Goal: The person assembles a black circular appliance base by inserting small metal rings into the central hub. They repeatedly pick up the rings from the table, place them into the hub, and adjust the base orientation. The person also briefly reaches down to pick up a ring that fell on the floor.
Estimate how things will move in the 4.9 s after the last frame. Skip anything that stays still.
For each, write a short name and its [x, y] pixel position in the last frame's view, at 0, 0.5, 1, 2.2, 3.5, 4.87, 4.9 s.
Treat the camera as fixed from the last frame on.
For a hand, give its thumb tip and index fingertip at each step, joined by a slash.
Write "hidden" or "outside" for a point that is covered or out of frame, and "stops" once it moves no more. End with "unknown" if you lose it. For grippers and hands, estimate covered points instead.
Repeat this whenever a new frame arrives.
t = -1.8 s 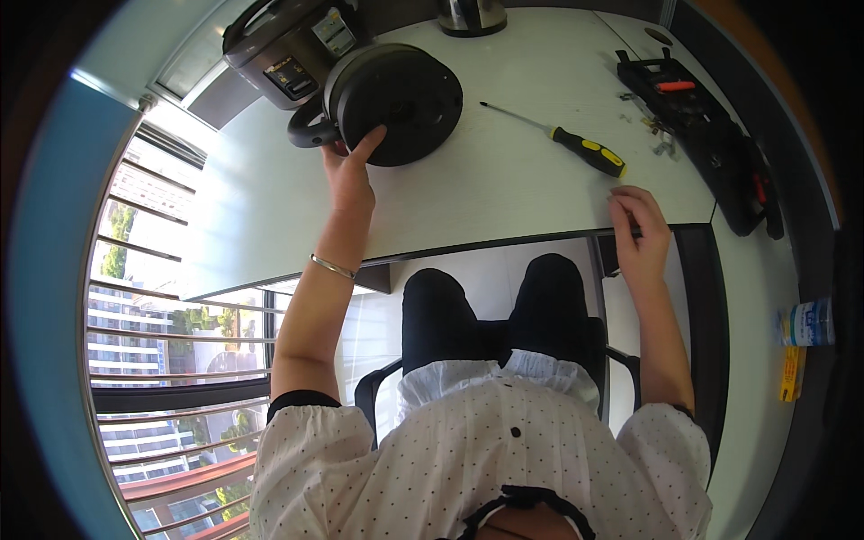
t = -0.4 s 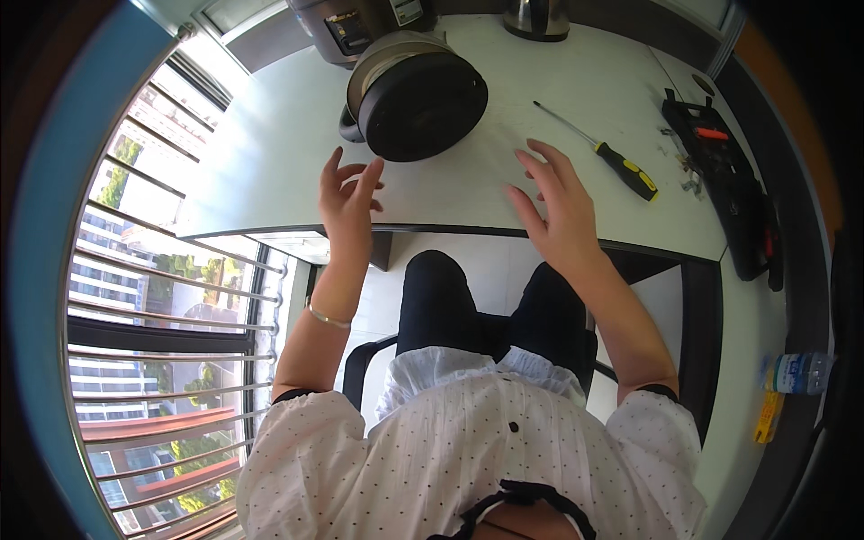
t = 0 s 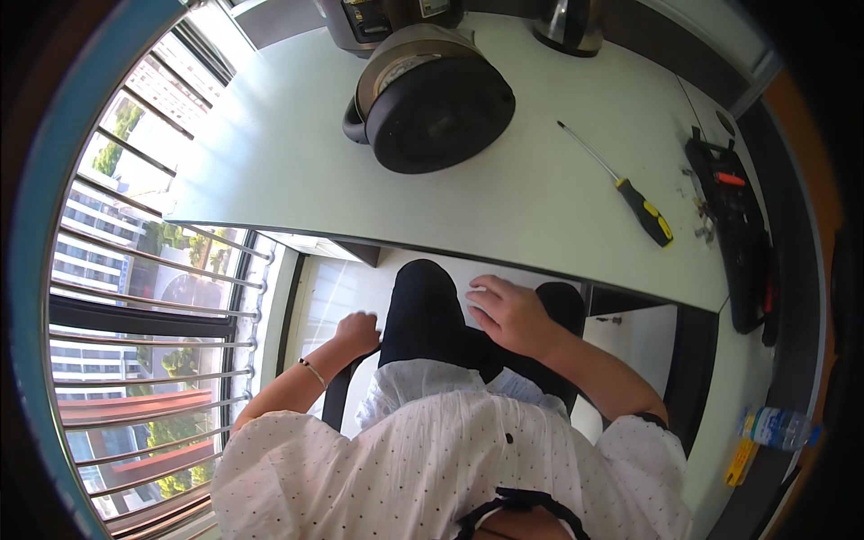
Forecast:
small metal ring: hidden hidden hidden hidden [508, 228] [481, 257] [480, 257]
black chair with chrome frame: [466, 375] [414, 388] [431, 449] [451, 438] stops
left hand: [380, 335]/[373, 327] [375, 378]/[368, 365] [365, 445]/[356, 433] [331, 480]/[328, 477] [319, 482]/[322, 492] [323, 491]/[323, 498] [323, 492]/[324, 498]
right hand: [475, 312]/[476, 299] [474, 316]/[473, 308] [457, 335]/[461, 330] [497, 254]/[499, 256] [511, 242]/[512, 224] [482, 267]/[484, 258] [480, 267]/[483, 258]

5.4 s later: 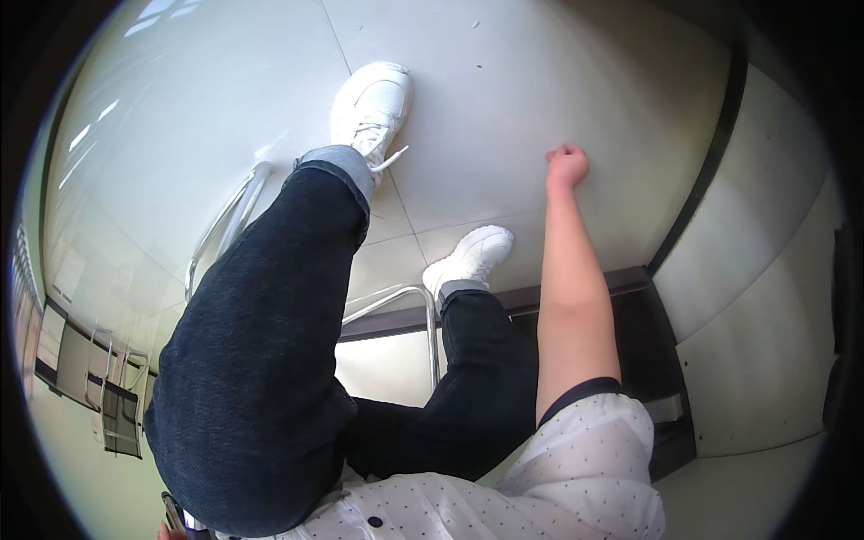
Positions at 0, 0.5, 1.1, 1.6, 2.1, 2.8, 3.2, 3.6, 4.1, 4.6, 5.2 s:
small metal ring: [567, 150] [553, 153] [523, 142] hidden hidden hidden hidden hidden hidden hidden [570, 476]
black chair with chrome frame: [324, 439] [324, 439] [324, 439] [324, 439] [324, 439] [310, 352] [312, 352] [338, 332] [433, 340] [421, 397] [421, 397]
left hand: outside/[157, 525] outside/[166, 525] outside/[171, 522] [197, 529]/[174, 511] [199, 492]/[172, 480] [170, 456]/[144, 433] [174, 453]/[155, 432] [217, 445]/[185, 407] [336, 529]/[276, 467] outside unknown
right hand: [560, 148]/[560, 148] [548, 152]/[553, 153] [519, 140]/[517, 141] [454, 163]/[446, 170] [528, 413]/[525, 411] [438, 285]/[433, 280] [452, 302]/[443, 297] [473, 308]/[460, 303] [501, 290]/[484, 278] [519, 343]/[520, 339] [557, 478]/[569, 475]

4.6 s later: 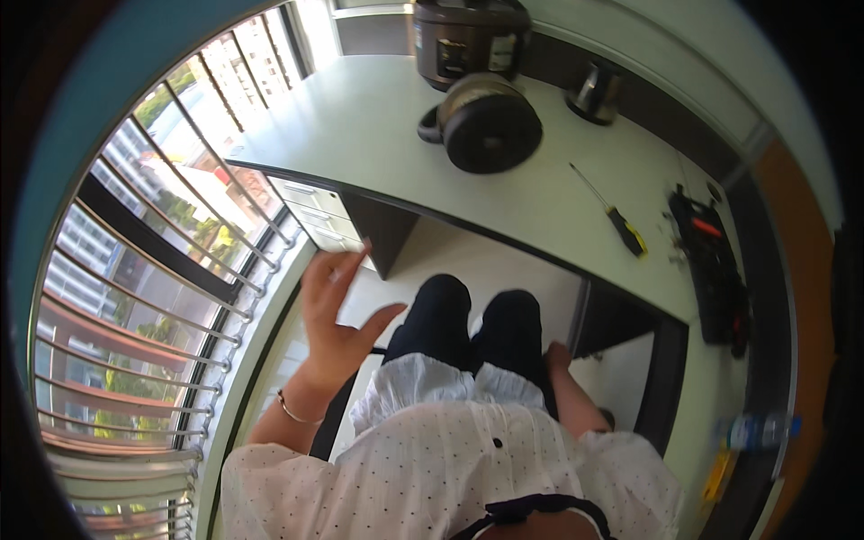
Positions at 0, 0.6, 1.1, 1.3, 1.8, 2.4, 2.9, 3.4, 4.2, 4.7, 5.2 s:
steel kettle with black round base: [486, 126] [486, 126] [486, 126] [486, 126] [486, 126] [488, 127] [490, 128] [493, 125] [521, 126] [522, 126] [508, 128]
small metal ring: hidden [552, 294] [556, 255] [623, 211] hidden hidden hidden hidden hidden hidden hidden
right hand: [549, 351]/[549, 350] [556, 305]/[552, 295] [566, 271]/[556, 258] [626, 225]/[620, 214] [634, 199]/[633, 196] [646, 185]/[646, 174] [519, 153]/[551, 114] [516, 132]/[538, 109] [553, 126]/[559, 123] [551, 125]/[558, 123] [532, 122]/[548, 117]

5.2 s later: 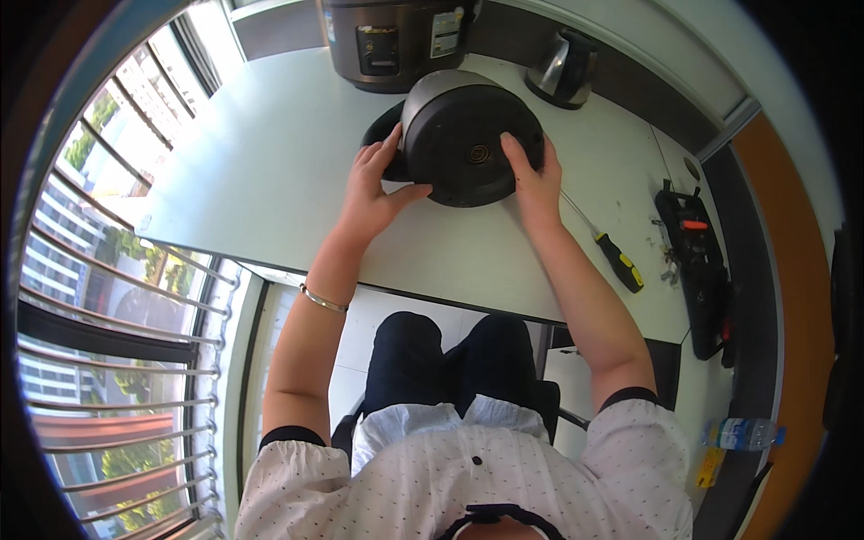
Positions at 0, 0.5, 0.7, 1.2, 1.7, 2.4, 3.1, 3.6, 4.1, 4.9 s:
steel kettle with black round base: [468, 140] [477, 142] [484, 141] [491, 145] [493, 149] [492, 150] [491, 144] stops
left hand: [428, 191]/[403, 126] [426, 182]/[409, 133] [430, 178]/[412, 133] [446, 164]/[429, 134] [451, 169]/[432, 137] [443, 172]/[425, 157] [450, 167]/[429, 140] [456, 162]/[423, 120] [457, 161]/[422, 119] [464, 175]/[426, 120]
right hand: [506, 138]/[521, 120] [509, 134]/[527, 123] [518, 131]/[533, 123] [529, 130]/[547, 125] [535, 130]/[548, 119] [534, 129]/[546, 113] [533, 120]/[545, 108] [546, 118]/[551, 105] stops

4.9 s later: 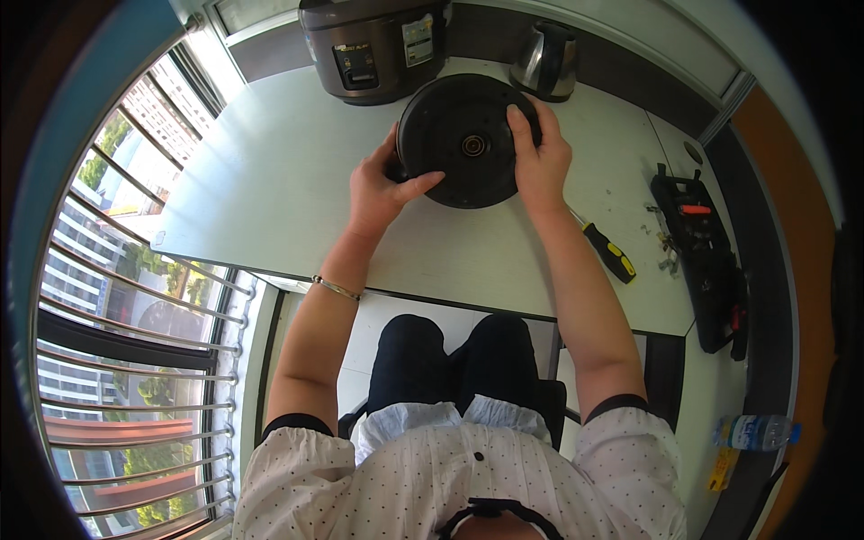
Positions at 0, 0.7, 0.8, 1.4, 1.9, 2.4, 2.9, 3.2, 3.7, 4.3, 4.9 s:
left hand: [438, 176]/[402, 127] [443, 188]/[400, 130] [446, 193]/[402, 130] [439, 190]/[400, 131] [427, 183]/[399, 130] [424, 181]/[399, 131] [426, 181]/[400, 132] [427, 177]/[399, 131] [427, 173]/[402, 132] [419, 169]/[404, 131] [420, 168]/[404, 132]
right hand: [509, 111]/[524, 99] [501, 113]/[517, 99] [502, 114]/[517, 100] [500, 120]/[519, 99] [492, 121]/[513, 102] [494, 122]/[514, 103] [500, 116]/[520, 100] [500, 115]/[517, 100] [499, 112]/[519, 100] [493, 112]/[517, 97] [491, 112]/[514, 99]

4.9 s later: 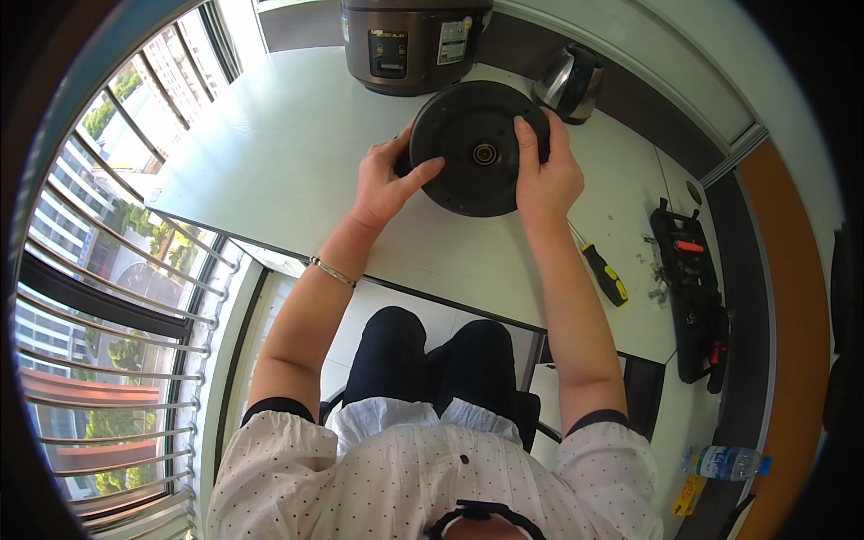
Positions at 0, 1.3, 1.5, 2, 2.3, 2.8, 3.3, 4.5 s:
steel kettle with black round base: [479, 148] [479, 148] [481, 145] [485, 145] [487, 145] [489, 130] [484, 133] [492, 135]
left hand: [439, 165]/[427, 126] [436, 160]/[428, 128] [437, 157]/[429, 127] [443, 155]/[423, 122] [446, 155]/[424, 122] [446, 130]/[434, 128] [439, 133]/[429, 123] [449, 161]/[428, 117]
right hand: [520, 123]/[542, 115] [513, 116]/[533, 104] [514, 112]/[533, 103] [518, 111]/[536, 100] [519, 111]/[536, 100] [535, 111]/[542, 92] [527, 124]/[540, 100] [535, 124]/[546, 102]

